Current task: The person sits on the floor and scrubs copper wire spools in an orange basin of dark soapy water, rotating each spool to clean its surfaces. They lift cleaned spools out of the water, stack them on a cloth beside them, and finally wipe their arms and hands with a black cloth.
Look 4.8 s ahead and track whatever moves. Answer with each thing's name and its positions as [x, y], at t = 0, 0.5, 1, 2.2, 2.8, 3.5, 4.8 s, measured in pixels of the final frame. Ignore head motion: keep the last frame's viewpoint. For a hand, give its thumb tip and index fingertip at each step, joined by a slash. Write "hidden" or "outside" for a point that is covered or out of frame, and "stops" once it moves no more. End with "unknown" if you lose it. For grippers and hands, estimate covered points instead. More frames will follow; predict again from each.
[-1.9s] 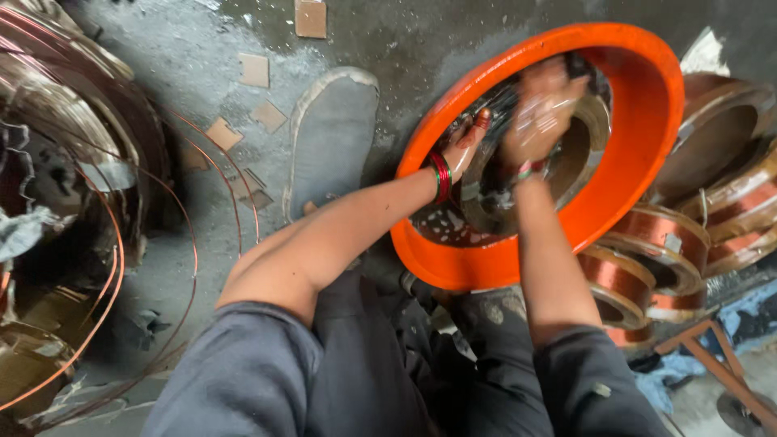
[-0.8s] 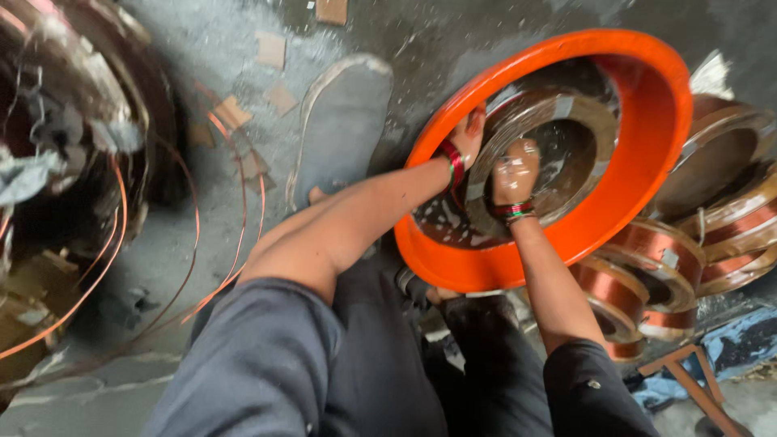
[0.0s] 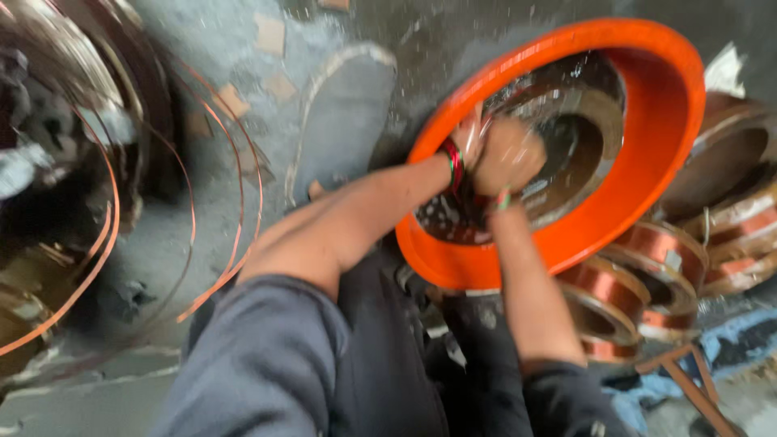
black scrubbing pad: [516, 131] [503, 124] [563, 184] [494, 172] [523, 119] [516, 130] [567, 164]
left hand: [480, 89]/[481, 104] [490, 103]/[484, 101] [509, 166]/[517, 111] [493, 104]/[494, 107] [503, 97]/[505, 91] [503, 105]/[501, 111] [500, 177]/[510, 106]
right hand: [494, 122]/[501, 134] [496, 108]/[508, 119] [623, 175]/[606, 202] [485, 164]/[491, 161] [525, 102]/[548, 102] [523, 107]/[533, 122] [618, 146]/[612, 164]

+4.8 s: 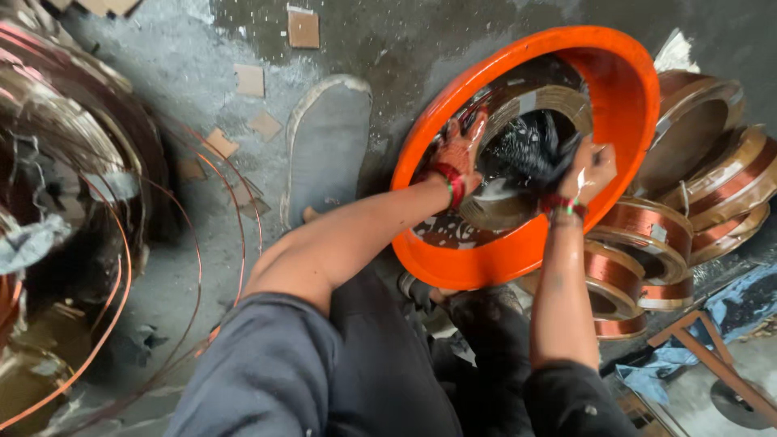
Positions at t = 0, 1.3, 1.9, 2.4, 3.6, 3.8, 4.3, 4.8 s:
black scrubbing pad: [544, 155] [479, 139] [503, 97] [565, 72] [507, 175] [500, 155] [483, 159] [471, 134]
left hand: [482, 176]/[482, 109] [468, 131]/[469, 129] [447, 113]/[459, 117] [459, 135]/[458, 132] [486, 164]/[509, 95] [533, 97]/[531, 49] [454, 98]/[464, 92] [467, 113]/[468, 105]
right hand: [589, 132]/[586, 150] [491, 100]/[504, 110] [499, 90]/[509, 84] [550, 61]/[562, 65] [507, 178]/[519, 166] [465, 166]/[473, 143] [481, 148]/[490, 149] [469, 118]/[486, 114]

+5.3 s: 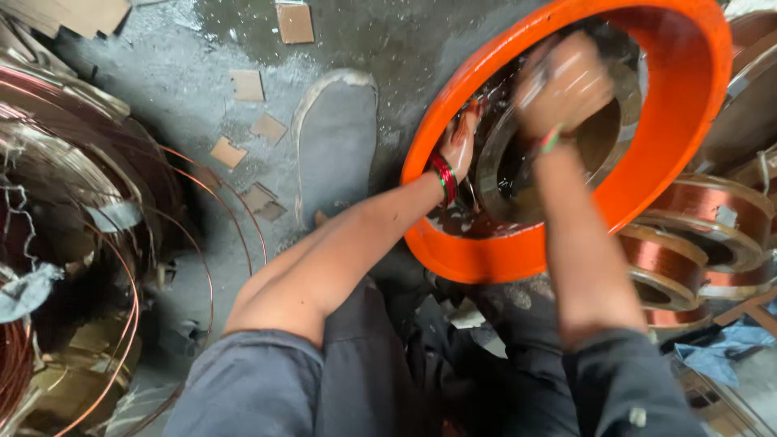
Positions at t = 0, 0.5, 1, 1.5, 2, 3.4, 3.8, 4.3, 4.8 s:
copper wire spool: [559, 140] [557, 128] [542, 134] [545, 131] [538, 127] [552, 136] [551, 138] [559, 135] [562, 128]
black scrubbing pad: [544, 61] [510, 86] [625, 36] [657, 82] [506, 139] [635, 38] [655, 46] [656, 99] [538, 118]
left hand: [466, 91]/[473, 80] [478, 92]/[476, 111] [475, 118]/[487, 103] [489, 136]/[477, 102] [529, 106]/[549, 27] [495, 96]/[499, 101] [493, 110]/[494, 113] [505, 169]/[496, 103] [506, 99]/[477, 67]
right hand: [531, 56]/[545, 56] [516, 73]/[527, 66] [617, 15]/[622, 32] [657, 70]/[670, 77] [488, 152]/[512, 124] [617, 23]/[636, 25] [635, 32]/[653, 34] [659, 74]/[664, 90] [507, 144]/[504, 125]

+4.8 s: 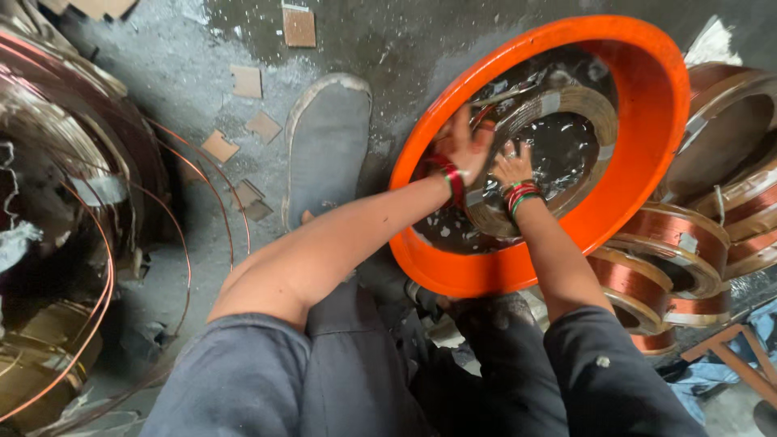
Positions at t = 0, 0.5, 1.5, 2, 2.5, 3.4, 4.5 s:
copper wire spool: [541, 158] [543, 160] [540, 159] [511, 155] [478, 141] [474, 114] [418, 152]
black scrubbing pad: [520, 148] [482, 153] [565, 70] [611, 94] [500, 140] [653, 271] [518, 98]
left hand: [491, 127]/[466, 96] [471, 117]/[474, 119] [468, 109]/[486, 107] [460, 134]/[447, 132] [397, 176]/[435, 145] [429, 186]/[421, 151] [388, 148]/[350, 151]
right hand: [491, 171]/[488, 152] [484, 157]/[492, 148] [537, 74]/[547, 72] [615, 81]/[612, 93] [446, 151]/[463, 110] [638, 275]/[673, 258] [513, 100]/[509, 82]

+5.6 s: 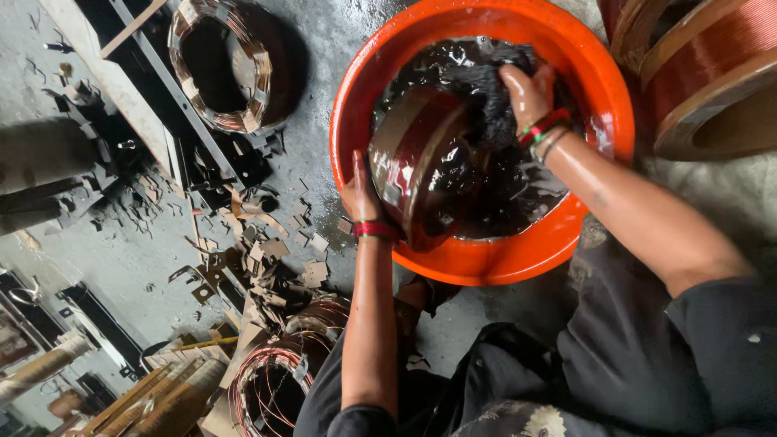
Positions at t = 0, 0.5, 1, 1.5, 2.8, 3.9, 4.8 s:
copper wire spool: [422, 166] [437, 147] [435, 139] [429, 151] [424, 199] [430, 194] [439, 180]
black scrubbing pad: [498, 91] hidden hidden hidden [462, 142] [400, 176] [444, 131]
left hand: [355, 156]/[369, 192] [369, 122]/[397, 174] [394, 140]/[402, 147] [391, 172]/[400, 183] [338, 201]/[359, 190] [349, 181]/[359, 173] [356, 193]/[395, 191]
right hand: [504, 67]/[509, 57] [444, 188]/[442, 177] [453, 132]/[448, 119] [477, 202]/[469, 191] [471, 157]/[450, 152] [369, 200]/[375, 193] [444, 148]/[420, 143]

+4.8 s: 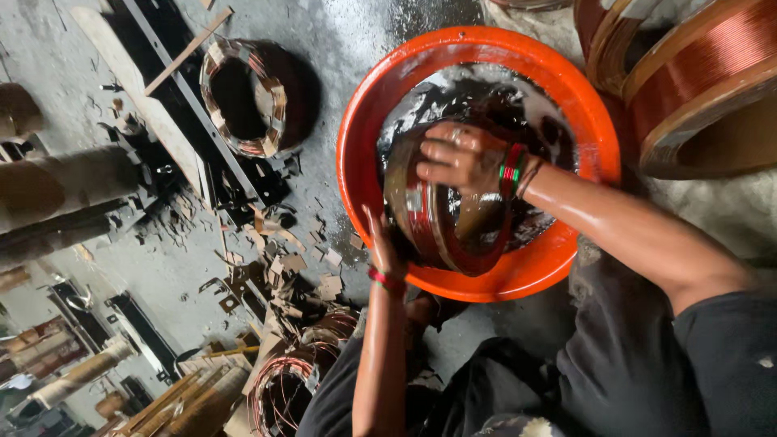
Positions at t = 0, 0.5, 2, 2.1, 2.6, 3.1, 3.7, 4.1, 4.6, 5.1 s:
copper wire spool: [447, 198] [445, 209] [433, 221] [435, 216] [445, 203] [458, 196] [408, 187] [415, 191] [422, 196] [416, 193]
black scrubbing pad: [447, 152] [415, 227] [456, 193] [446, 180] [460, 132] [461, 138] [420, 202] [374, 232] [416, 112] [386, 242]
left hand: [367, 211]/[404, 209] [382, 182]/[394, 205] [354, 246]/[370, 232] [359, 249]/[374, 236] [449, 249]/[432, 221] [414, 173]/[408, 192] [340, 181]/[356, 206] [345, 177]/[358, 195] [357, 183]/[371, 204] [344, 184]/[360, 199]
right hand: [449, 168]/[425, 164] [395, 247]/[400, 240] [446, 143]/[458, 139] [436, 184]/[430, 160] [456, 199]/[440, 194] [482, 161]/[461, 117] [439, 228]/[421, 189] [375, 243]/[360, 227] [410, 118]/[413, 102] [387, 228]/[366, 219]

